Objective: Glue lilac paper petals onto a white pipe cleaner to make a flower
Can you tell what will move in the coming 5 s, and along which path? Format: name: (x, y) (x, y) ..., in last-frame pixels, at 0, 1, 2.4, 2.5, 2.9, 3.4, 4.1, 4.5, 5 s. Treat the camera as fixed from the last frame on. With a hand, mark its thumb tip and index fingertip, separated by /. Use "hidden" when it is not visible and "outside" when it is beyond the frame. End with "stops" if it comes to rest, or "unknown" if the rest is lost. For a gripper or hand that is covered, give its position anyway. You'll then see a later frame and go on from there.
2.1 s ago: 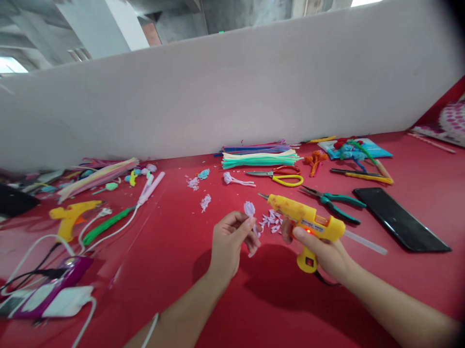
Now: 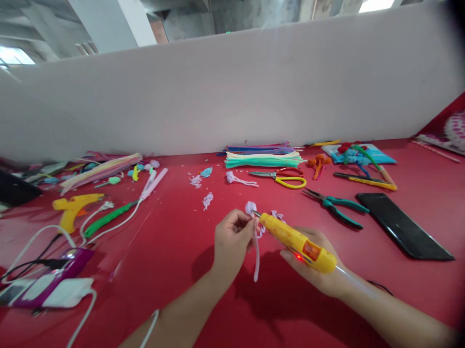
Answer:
yellow hot glue gun: (299, 245) hidden (301, 200) stops
lilac flower on pipe cleaner stem: (252, 215) (246, 207) (263, 220) (265, 222) (268, 227) stops
left hand: (256, 218)/(249, 226) (250, 209)/(246, 214) (266, 222)/(264, 229) (267, 224)/(265, 231) (270, 232)/(267, 237) (271, 234)/(268, 239) (274, 231)/(270, 236) stops

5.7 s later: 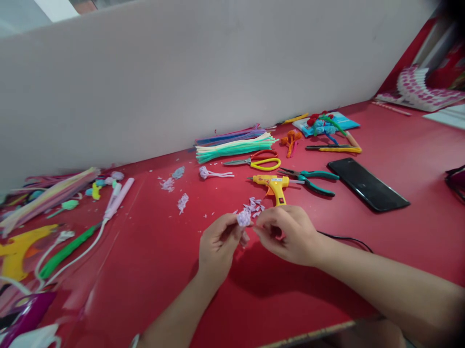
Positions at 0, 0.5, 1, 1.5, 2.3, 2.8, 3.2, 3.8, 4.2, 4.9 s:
yellow hot glue gun: (274, 185) (274, 185) (274, 185) (274, 185) (274, 185) (274, 185) (274, 185) (272, 185) (268, 181) (265, 209)
lilac flower on pipe cleaner stem: (244, 220) (247, 229) (248, 229) (248, 230) (247, 225) (249, 223) (249, 223) (239, 215) (230, 210) (222, 205)
left hand: (243, 226)/(248, 224) (245, 233)/(251, 227) (245, 233)/(254, 228) (246, 233)/(254, 228) (248, 230)/(253, 230) (253, 228)/(254, 230) (254, 229)/(254, 231) (243, 219)/(237, 222) (235, 213)/(240, 213) (226, 209)/(227, 214)
right hand: (261, 231)/(259, 229) (261, 235)/(261, 238) (263, 233)/(259, 236) (263, 233)/(260, 237) (261, 230)/(257, 230) (259, 224)/(252, 216) (262, 221)/(253, 218) (271, 191)/(284, 193) (273, 188)/(277, 188) (258, 224)/(254, 218)

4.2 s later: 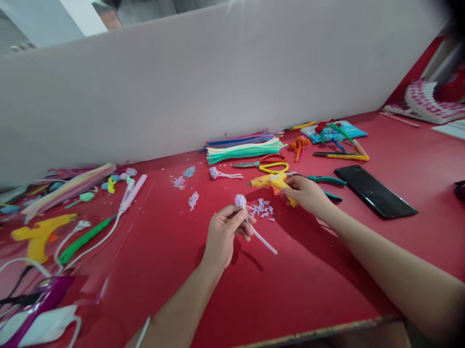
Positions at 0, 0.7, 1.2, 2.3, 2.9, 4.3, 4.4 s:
yellow hot glue gun: (277, 183) (275, 207) (274, 210) (274, 211) (273, 211) (282, 187) (280, 185)
lilac flower on pipe cleaner stem: (242, 207) (234, 202) stops
left hand: (247, 210)/(250, 211) (238, 206)/(239, 211) (238, 206)/(238, 213) (239, 207)/(239, 214) (239, 207)/(240, 214) (234, 204)/(236, 211) (234, 204)/(236, 210)
right hand: (282, 190)/(285, 190) (269, 220)/(264, 216) (267, 222)/(264, 221) (266, 222)/(261, 215) (266, 223)/(263, 219) (278, 201)/(276, 199) (279, 196)/(280, 196)

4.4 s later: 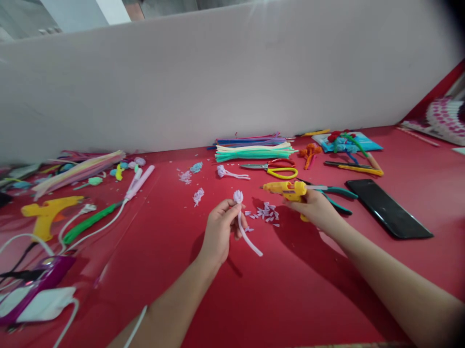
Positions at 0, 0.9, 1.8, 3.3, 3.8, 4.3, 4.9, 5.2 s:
lilac flower on pipe cleaner stem: (238, 203) (249, 210) (263, 221) (263, 220) (265, 228) (265, 223) stops
small lilac petal: hidden hidden (269, 213) (270, 216) (274, 230) (271, 220) stops
left hand: (241, 204)/(242, 211) (251, 211)/(251, 219) (266, 225)/(265, 230) (263, 227)/(267, 233) (259, 233)/(268, 231) (267, 228)/(264, 237) stops
right hand: (286, 202)/(287, 202) (276, 222)/(275, 226) (274, 217)/(271, 219) (277, 226)/(272, 221) (281, 235)/(279, 235) (279, 228)/(276, 225) (275, 225)/(271, 222) (275, 225)/(271, 222)

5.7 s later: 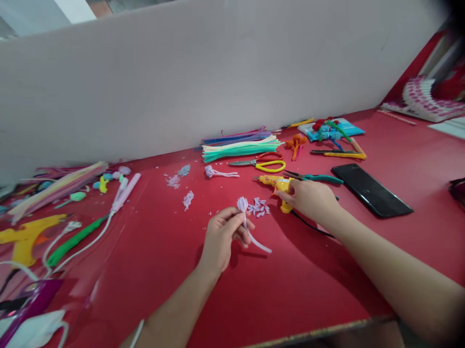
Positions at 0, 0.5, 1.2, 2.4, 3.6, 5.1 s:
yellow hot glue gun: (280, 186) (273, 172) (270, 206) (270, 206) (281, 183) (280, 183)
lilac flower on pipe cleaner stem: (243, 211) (238, 206) (228, 204) (228, 204) (225, 202) (240, 210)
left hand: (244, 214)/(247, 221) (239, 210)/(237, 214) (233, 207)/(229, 214) (232, 208)/(230, 215) (227, 204)/(227, 210) (243, 211)/(240, 218)
right hand: (279, 193)/(292, 196) (278, 190)/(277, 183) (264, 217)/(256, 214) (263, 215)/(263, 221) (273, 195)/(275, 197) (262, 208)/(255, 207)

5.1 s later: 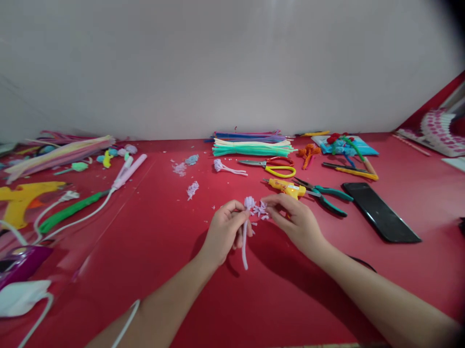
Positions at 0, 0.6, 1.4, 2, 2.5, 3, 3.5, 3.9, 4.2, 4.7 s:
lilac flower on pipe cleaner stem: (248, 209) (255, 213) (257, 215) (257, 215) (256, 211) (256, 218) (255, 218) (256, 217) (255, 217) (255, 213)
left hand: (252, 210)/(247, 217) (257, 218)/(253, 223) (257, 222)/(254, 226) (255, 222)/(253, 227) (257, 219)/(253, 222) (249, 223)/(255, 218) (252, 223)/(256, 218) stops
right hand: (271, 211)/(264, 209) (267, 215)/(265, 216) (270, 214)/(265, 216) (271, 217)/(267, 218) (273, 216)/(271, 214) (274, 217)/(272, 222) (272, 219)/(270, 224) (271, 219)/(269, 224) (270, 218)/(269, 224) (272, 215)/(267, 219)

